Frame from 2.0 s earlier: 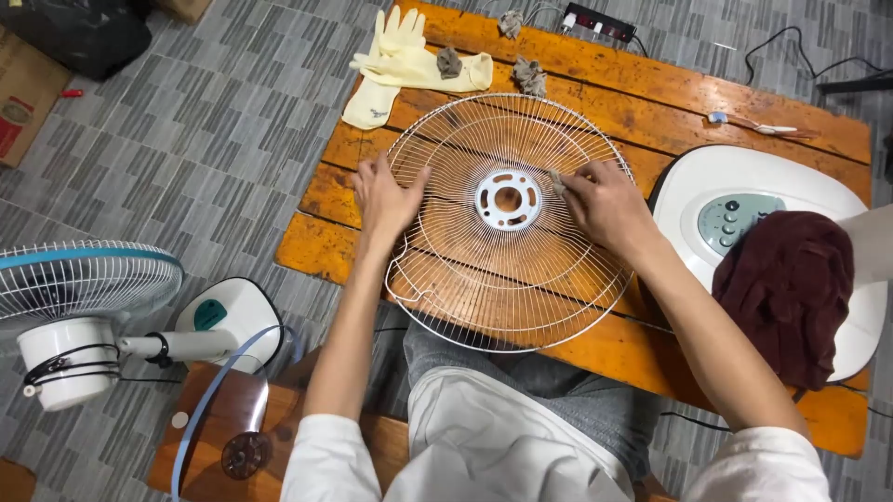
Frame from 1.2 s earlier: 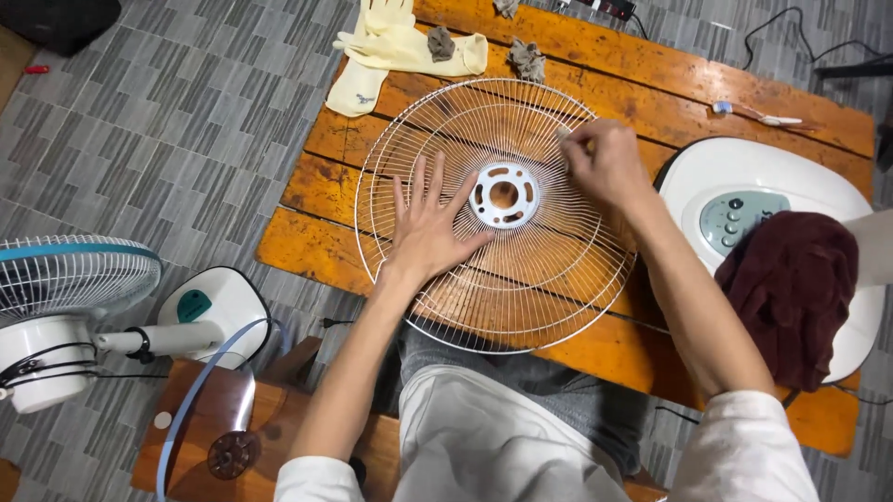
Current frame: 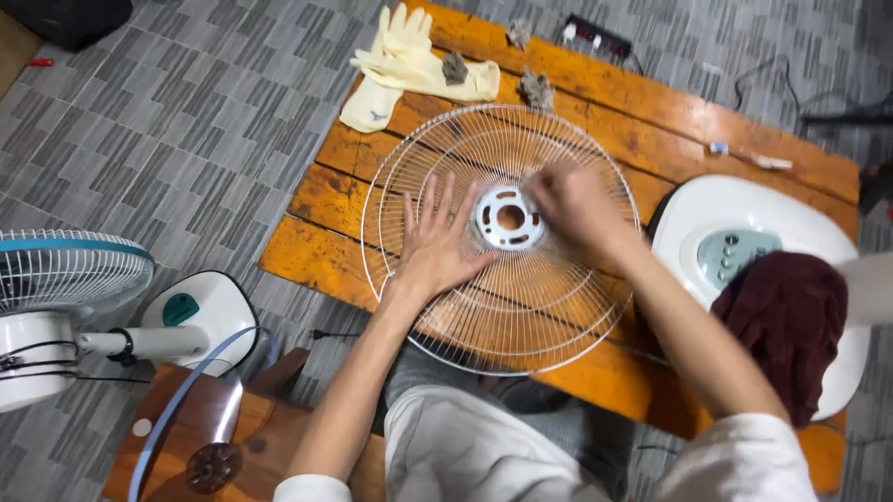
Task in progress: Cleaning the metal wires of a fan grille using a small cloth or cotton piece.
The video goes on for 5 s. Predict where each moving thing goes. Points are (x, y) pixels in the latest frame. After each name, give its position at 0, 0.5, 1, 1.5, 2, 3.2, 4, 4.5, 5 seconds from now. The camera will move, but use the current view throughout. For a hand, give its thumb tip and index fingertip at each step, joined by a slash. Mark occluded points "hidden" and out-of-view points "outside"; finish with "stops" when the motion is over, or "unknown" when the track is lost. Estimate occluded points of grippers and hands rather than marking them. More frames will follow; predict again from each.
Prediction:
small grey cleaning cloth: (527, 181) (552, 132) (524, 163) (515, 132) (522, 167) (518, 150) (512, 127) (505, 166) (519, 121)
left hand: (506, 255)/(475, 184) (506, 256)/(474, 184) (506, 255)/(472, 180) (504, 247)/(461, 172) (496, 268)/(429, 179) stops
right hand: (528, 195)/(533, 197) (551, 140)/(560, 141) (530, 180)/(539, 173) (523, 142)/(520, 135) (523, 178)/(521, 179) (521, 159)/(524, 157) (518, 140)/(522, 143) (515, 179)/(518, 182) (524, 133)/(531, 138)

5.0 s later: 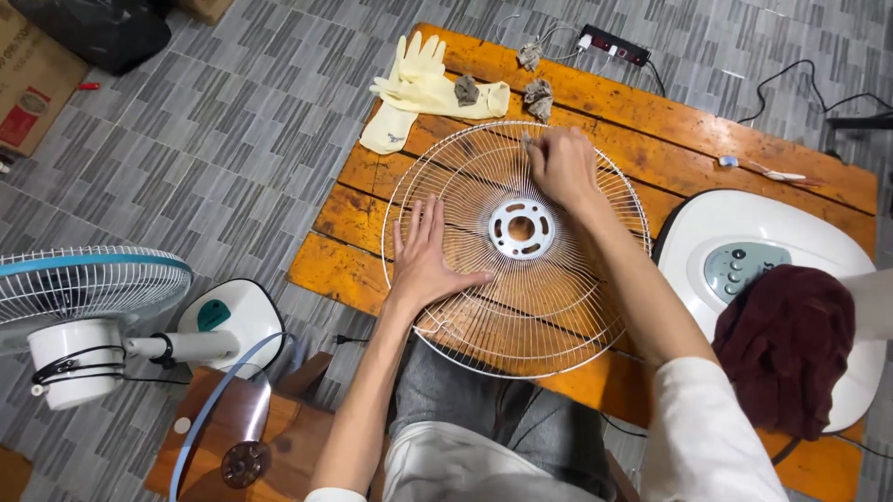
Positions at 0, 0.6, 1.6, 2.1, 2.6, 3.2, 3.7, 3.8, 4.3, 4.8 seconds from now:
small grey cleaning cloth: (529, 142) (531, 152) (548, 152) (510, 173) (506, 176) (488, 179) (490, 200) (483, 201) (483, 198) (487, 206)
left hand: (499, 281)/(442, 203) (498, 284)/(443, 205) (498, 284)/(443, 203) (498, 279)/(443, 200) (501, 286)/(444, 206) (488, 301)/(430, 205) stops
right hand: (533, 154)/(540, 158) (535, 163)/(540, 169) (550, 159)/(557, 165) (509, 181)/(515, 184) (505, 183)/(513, 183) (489, 187)/(491, 182) (492, 210)/(494, 209) (486, 212)/(491, 209) (492, 221)/(491, 215) (489, 209)/(491, 210)

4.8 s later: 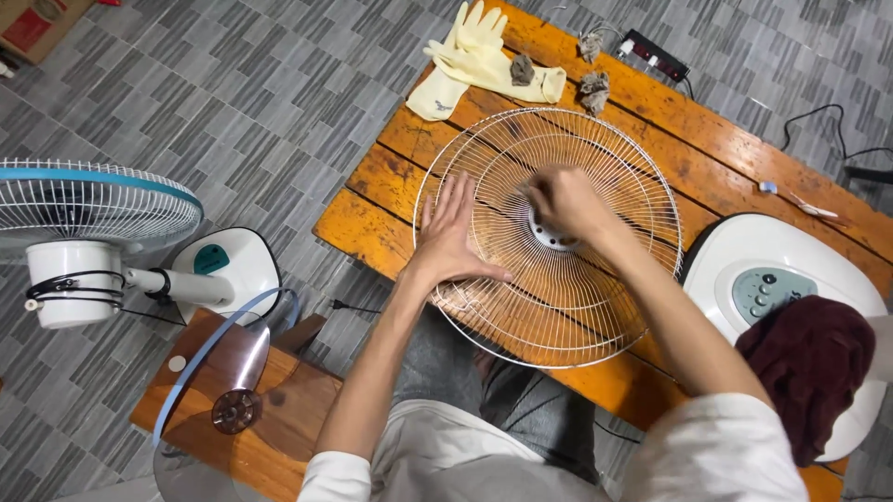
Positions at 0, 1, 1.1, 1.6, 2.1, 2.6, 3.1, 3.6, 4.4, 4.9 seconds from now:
small grey cleaning cloth: (526, 191) (518, 195) (522, 196) (487, 193) (501, 199) (495, 203) (492, 203) (488, 213) (484, 229) (511, 224)
right hand: (528, 195)/(529, 196) (523, 198)/(523, 194) (532, 206)/(533, 201) (491, 200)/(489, 203) (502, 210)/(501, 204) (497, 216)/(500, 211) (492, 212)/(497, 211) (490, 218)/(492, 216) (485, 233)/(493, 233) (514, 229)/(517, 225)

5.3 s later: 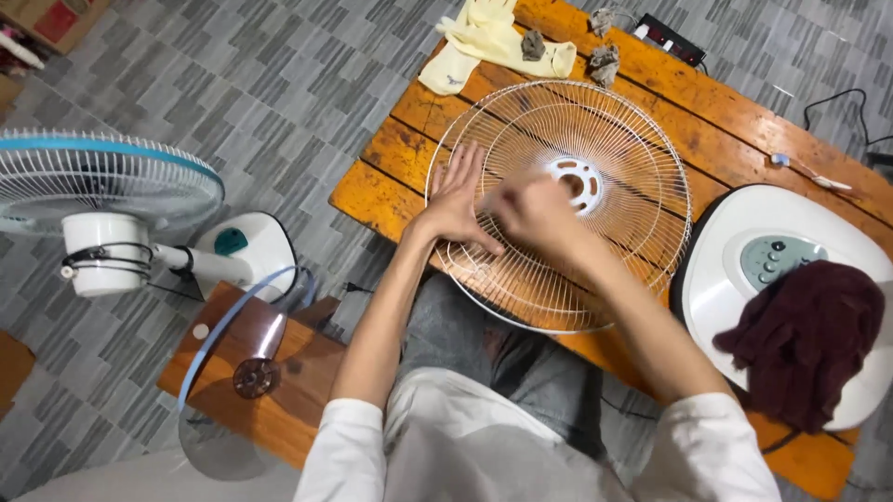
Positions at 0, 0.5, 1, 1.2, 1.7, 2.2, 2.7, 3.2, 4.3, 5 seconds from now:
small grey cleaning cloth: (488, 204) (520, 197) (510, 210) (488, 208) (490, 207) (513, 205) (490, 226) (514, 213) (507, 238) (522, 233)
right hand: (488, 206)/(494, 206) (524, 203)/(527, 200) (516, 206)/(519, 205) (493, 209)/(492, 214) (493, 206)/(493, 208) (517, 210)/(515, 210) (494, 233)/(498, 233) (515, 221)/(517, 223) (513, 244)/(516, 241) (522, 236)/(523, 236)

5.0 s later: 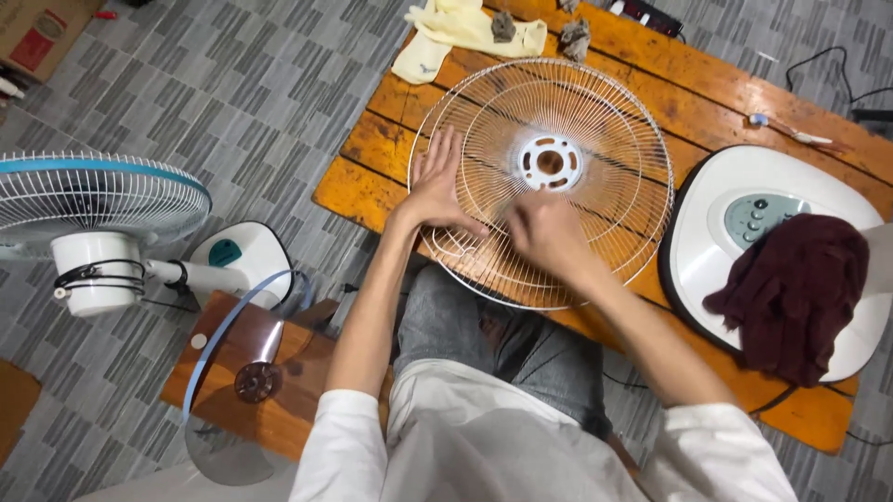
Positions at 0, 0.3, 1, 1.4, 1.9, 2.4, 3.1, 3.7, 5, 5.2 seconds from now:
small grey cleaning cloth: (508, 215) (502, 230) (506, 231) (522, 207) (505, 221) (525, 236) (546, 205) (544, 211) (560, 233) (565, 229)
left hand: (496, 242)/(459, 133) (496, 242)/(460, 133) (496, 243)/(459, 136) (490, 244)/(460, 137) (494, 243)/(458, 139) (492, 244)/(459, 141) (492, 240)/(459, 140) (536, 216)/(540, 201) (552, 237)/(569, 234) (558, 233)/(576, 227)
right hand: (508, 217)/(509, 218) (508, 234)/(506, 239) (513, 239)/(510, 239) (530, 213)/(529, 214) (510, 225)/(511, 229) (528, 240)/(532, 249) (546, 214)/(553, 211) (556, 234)/(546, 212) (586, 245)/(595, 209) (584, 250)/(598, 212)

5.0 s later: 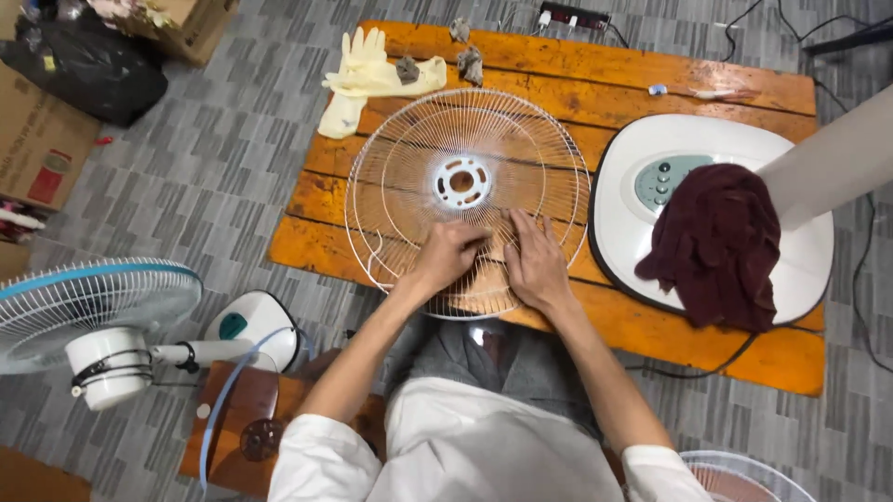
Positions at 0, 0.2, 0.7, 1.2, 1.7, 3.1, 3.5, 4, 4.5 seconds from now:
small grey cleaning cloth: (484, 240) (485, 235) (490, 242) (508, 234) (491, 221) (503, 215) (514, 220) (499, 209) (488, 200)
left hand: (478, 245)/(492, 239) (481, 240)/(495, 231) (482, 243)/(496, 236) (502, 247)/(511, 240) (496, 229)/(487, 229) (500, 215)/(501, 213) (516, 222)/(515, 220) (500, 212)/(500, 212) (491, 201)/(492, 200)
right hand: (506, 245)/(508, 211) (507, 250)/(510, 213) (510, 249)/(514, 210) (512, 246)/(516, 207) (510, 249)/(515, 208) (498, 262)/(533, 205) stops

